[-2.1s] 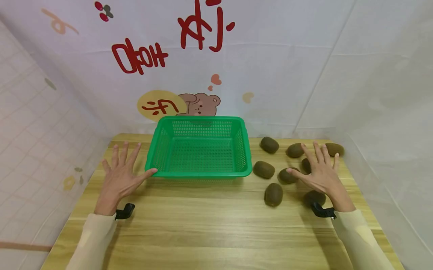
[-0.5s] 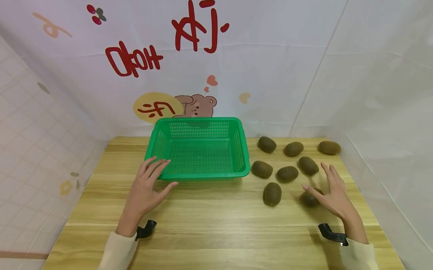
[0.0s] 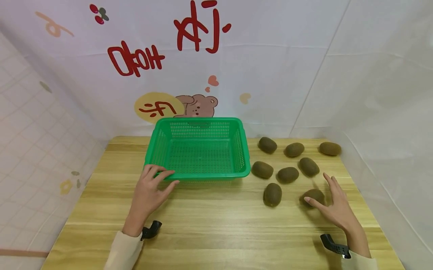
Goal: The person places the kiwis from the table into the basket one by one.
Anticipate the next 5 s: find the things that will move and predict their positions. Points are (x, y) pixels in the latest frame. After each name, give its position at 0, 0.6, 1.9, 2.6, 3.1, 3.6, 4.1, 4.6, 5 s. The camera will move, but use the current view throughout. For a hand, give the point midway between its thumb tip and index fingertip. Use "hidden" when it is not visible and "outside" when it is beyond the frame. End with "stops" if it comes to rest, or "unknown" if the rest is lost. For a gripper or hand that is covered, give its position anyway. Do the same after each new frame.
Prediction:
brown kiwi: (313, 198) (313, 198) (307, 185) (292, 169) (283, 160) (274, 156) (263, 151) (251, 148) (243, 148)
right hand: (319, 186) (314, 196) (307, 185) (291, 168) (282, 160) (274, 155) (262, 151) (249, 147) (240, 146)

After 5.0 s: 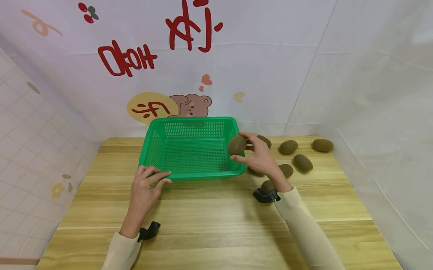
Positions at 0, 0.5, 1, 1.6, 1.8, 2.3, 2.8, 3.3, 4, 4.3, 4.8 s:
brown kiwi: (237, 146) (217, 139) stops
right hand: (235, 145) (232, 148) (242, 146) (261, 146) (267, 146) (277, 146) (287, 146) (298, 147) (308, 155) (306, 159) (306, 160)

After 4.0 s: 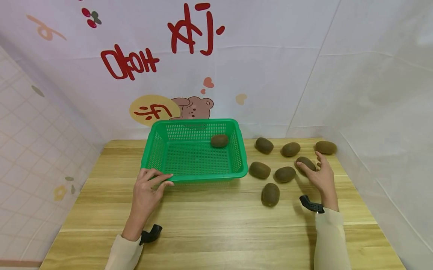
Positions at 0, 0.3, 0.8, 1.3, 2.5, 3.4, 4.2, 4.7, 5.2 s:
brown kiwi: (306, 165) (306, 165) (306, 165) (306, 163) (299, 157) (280, 152) (261, 152) (251, 150) (240, 148)
right hand: (310, 157) (309, 162) (309, 163) (309, 161) (300, 153) (281, 150) (262, 150) (251, 148) (240, 147)

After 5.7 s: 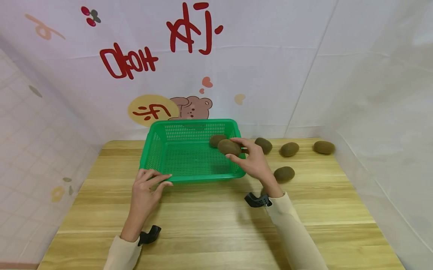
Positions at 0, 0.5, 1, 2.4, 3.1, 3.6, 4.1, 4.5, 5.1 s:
brown kiwi: (229, 148) (172, 166) stops
brown kiwi: (284, 174) (284, 174) (284, 174) (284, 174) (284, 174) (284, 174) (284, 174) (285, 171) (284, 165)
right hand: (229, 148) (229, 148) (241, 149) (277, 155) (283, 166) (284, 173) (285, 173) (286, 171) (285, 165)

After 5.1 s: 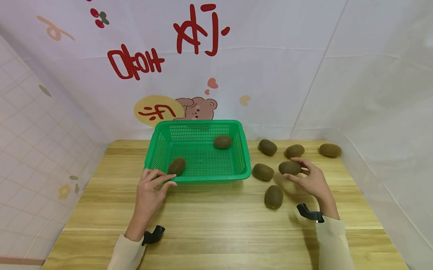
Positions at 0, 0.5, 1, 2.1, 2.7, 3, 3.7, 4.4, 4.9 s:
brown kiwi: (290, 168) (284, 163) (276, 161) (254, 150) (238, 149) (232, 152) (204, 154) stops
right hand: (290, 168) (284, 163) (276, 161) (253, 150) (236, 149) (232, 149) (241, 150) (260, 155) (268, 167)

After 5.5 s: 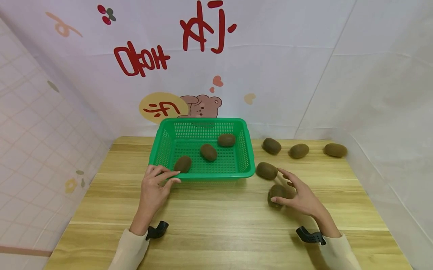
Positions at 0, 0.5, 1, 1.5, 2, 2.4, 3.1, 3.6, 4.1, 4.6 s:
brown kiwi: (277, 197) (277, 197) (278, 197) (278, 191) (276, 184) (272, 177) (264, 162) (258, 153) (250, 150) (243, 154)
right hand: (277, 184) (276, 197) (276, 197) (276, 192) (274, 185) (270, 177) (262, 161) (255, 152) (247, 149) (240, 152)

